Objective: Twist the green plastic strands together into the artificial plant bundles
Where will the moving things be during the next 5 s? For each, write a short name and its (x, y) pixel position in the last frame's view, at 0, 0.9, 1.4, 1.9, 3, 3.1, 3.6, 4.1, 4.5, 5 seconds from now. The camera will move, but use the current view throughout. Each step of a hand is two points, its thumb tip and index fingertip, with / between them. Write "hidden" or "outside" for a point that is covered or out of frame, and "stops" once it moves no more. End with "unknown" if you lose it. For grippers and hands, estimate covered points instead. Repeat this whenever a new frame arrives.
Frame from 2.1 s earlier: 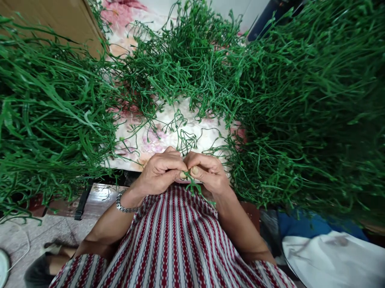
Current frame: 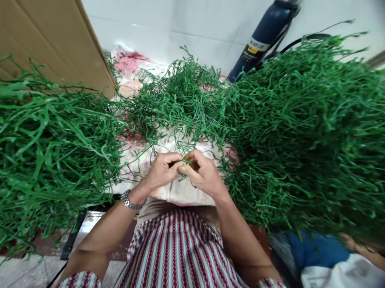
green plastic strand sprig: (185, 164) (166, 176) (178, 165) (183, 167) (182, 184) (181, 182) (183, 175) (185, 177) (181, 192) (180, 193)
left hand: (183, 163)/(179, 171) (179, 170)/(177, 175) (181, 158)/(180, 159) (186, 168)/(180, 166) (184, 183)/(178, 186) (183, 179)/(176, 184) (186, 172)/(171, 176) (188, 182)/(177, 184) (184, 192)/(169, 193) (184, 190)/(168, 193)
right hand: (182, 165)/(186, 162) (200, 165)/(199, 172) (189, 161)/(187, 161) (183, 166)/(187, 167) (183, 179)/(188, 186) (184, 176)/(187, 183) (181, 176)/(187, 177) (184, 174)/(192, 184) (183, 184)/(192, 193) (185, 182)/(191, 190)

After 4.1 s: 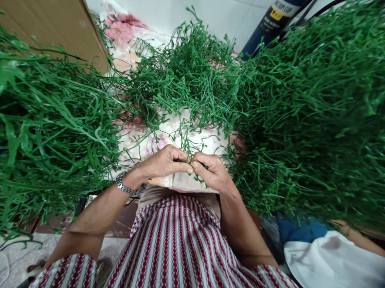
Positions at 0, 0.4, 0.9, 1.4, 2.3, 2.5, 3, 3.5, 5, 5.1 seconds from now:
green plastic strand sprig: (191, 166) (187, 182) (187, 183) (185, 181) (190, 173) (191, 172) (181, 183) (178, 157) (185, 165) (185, 165)
left hand: (195, 171)/(182, 173) (191, 182)/(174, 182) (191, 180)/(174, 183) (191, 179)/(177, 184) (189, 174)/(174, 176) (184, 167)/(177, 173) (190, 183)/(176, 187) (194, 162)/(186, 168) (190, 168)/(189, 165) (191, 168)/(189, 166)
right hand: (191, 163)/(198, 173) (191, 173)/(198, 182) (193, 171)/(198, 180) (194, 173)/(196, 181) (200, 156)/(198, 164) (190, 165)/(195, 173) (189, 186)/(194, 194) (204, 165)/(200, 175) (189, 166)/(190, 168) (189, 166)/(191, 168)

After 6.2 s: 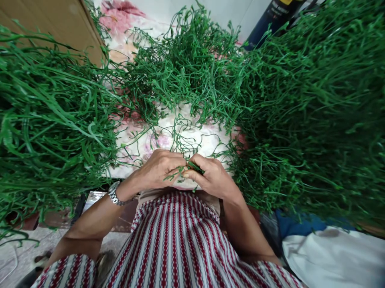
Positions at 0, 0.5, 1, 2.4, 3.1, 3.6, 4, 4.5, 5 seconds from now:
green plastic strand sprig: (183, 170) (171, 169) (174, 162) (191, 225) hidden hidden hidden hidden hidden
small bunch of thin green plastic strands: (188, 144) (188, 144) (188, 144) (188, 144) (186, 163) (205, 159) (206, 156) (217, 177) (209, 185)
clump of short green plastic bits: (197, 168) (202, 173) (201, 159) (197, 158) (194, 173) (217, 170) (211, 171) (237, 180) (223, 177)
left hand: (182, 169)/(177, 175) (186, 175)/(178, 183) (190, 163)/(196, 158) (179, 203)/(173, 209) (146, 142)/(153, 141) (170, 169)/(159, 177) (195, 168)/(202, 157) (205, 160)/(207, 166) (199, 172)/(203, 178)
right hand: (183, 171)/(195, 174) (193, 176)/(197, 186) (192, 160)/(188, 158) (190, 156)/(187, 154) (189, 168)/(187, 170) (212, 164)/(211, 165) (206, 165)/(204, 167) (222, 170)/(218, 163) (217, 172)/(209, 165)

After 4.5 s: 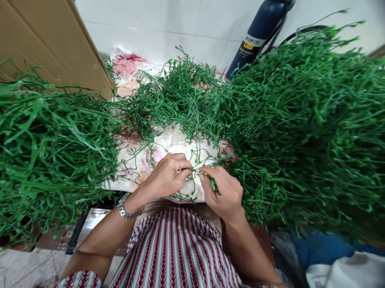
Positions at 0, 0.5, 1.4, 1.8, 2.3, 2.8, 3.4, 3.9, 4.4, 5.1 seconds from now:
small bunch of thin green plastic strands: (191, 181) (187, 188) (178, 203) (178, 203) (178, 200) (176, 201) (170, 212) (174, 199) (167, 207) (171, 194)
clump of short green plastic bits: (214, 185) (205, 184) (197, 193) (197, 187) (200, 183) (196, 186) (198, 194) (191, 176) (196, 191) (191, 177)
left hand: (188, 169)/(191, 175) (183, 180)/(188, 186) (178, 190)/(181, 197) (180, 185)/(184, 190) (187, 184)/(188, 184) (180, 181)/(184, 187) (179, 192)/(173, 201) (180, 172)/(183, 177) (184, 191)/(174, 200) (183, 165)/(182, 169)
right hand: (202, 178)/(197, 171) (200, 180)/(193, 174) (188, 192)/(187, 194) (183, 192)/(185, 187) (186, 185)/(189, 184) (187, 188)/(185, 182) (187, 197)/(192, 206) (178, 180)/(179, 174) (183, 196)/(188, 201) (179, 177)/(179, 177)

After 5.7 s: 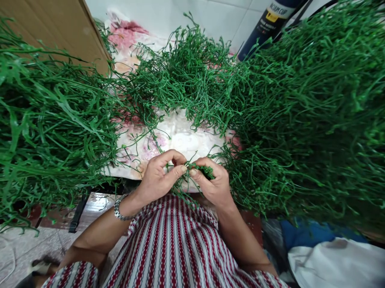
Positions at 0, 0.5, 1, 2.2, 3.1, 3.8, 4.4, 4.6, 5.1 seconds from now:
small bunch of thin green plastic strands: (183, 180) (181, 185) (180, 188) (182, 196) (189, 168) (185, 170) (180, 171) (175, 169) (180, 161)
clump of short green plastic bits: (206, 172) (204, 174) (202, 179) (198, 181) (207, 153) (201, 163) (234, 180) (314, 179) hidden
left hand: (186, 166)/(185, 165) (187, 169)/(184, 169) (183, 175)/(182, 182) (189, 188)/(173, 192) (196, 148)/(191, 150) (191, 158)/(184, 162) (191, 154)/(178, 159) (189, 144)/(184, 151) (194, 137)/(184, 143)
right hand: (189, 169)/(192, 171) (188, 174)/(187, 169) (188, 177)/(186, 177) (188, 183)/(189, 186) (197, 150)/(196, 147) (196, 161)/(192, 162) (225, 176)/(222, 177) (287, 167)/(297, 158) (307, 173)/(307, 163)

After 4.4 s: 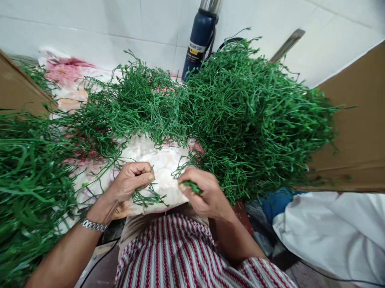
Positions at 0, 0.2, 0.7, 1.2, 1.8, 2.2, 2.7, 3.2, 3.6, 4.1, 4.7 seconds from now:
small bunch of thin green plastic strands: (147, 194) (142, 194) (142, 186) (151, 198) (150, 214) (146, 204) (154, 182) (153, 184) (152, 180) (150, 179) (149, 185)
clump of short green plastic bits: (192, 187) (246, 166) hidden hidden hidden hidden hidden hidden hidden hidden hidden
left hand: (154, 174)/(145, 182) (151, 165)/(149, 172) (150, 159)/(144, 166) (157, 170)/(156, 177) (159, 192)/(156, 205) (144, 172)/(146, 181) (152, 162)/(158, 160) (152, 182)/(153, 183) (143, 181)/(146, 185) (145, 182)/(144, 188) (139, 184)/(144, 188)
right hand: (184, 186)/(184, 188) (229, 161)/(232, 152) (240, 163)/(237, 155) (152, 183)/(145, 161) (158, 198)/(166, 211) (182, 168)/(176, 185) (151, 183)/(153, 184) (152, 186)/(155, 183) (156, 180)/(159, 183) (154, 182)/(150, 178) (152, 187)/(154, 187)

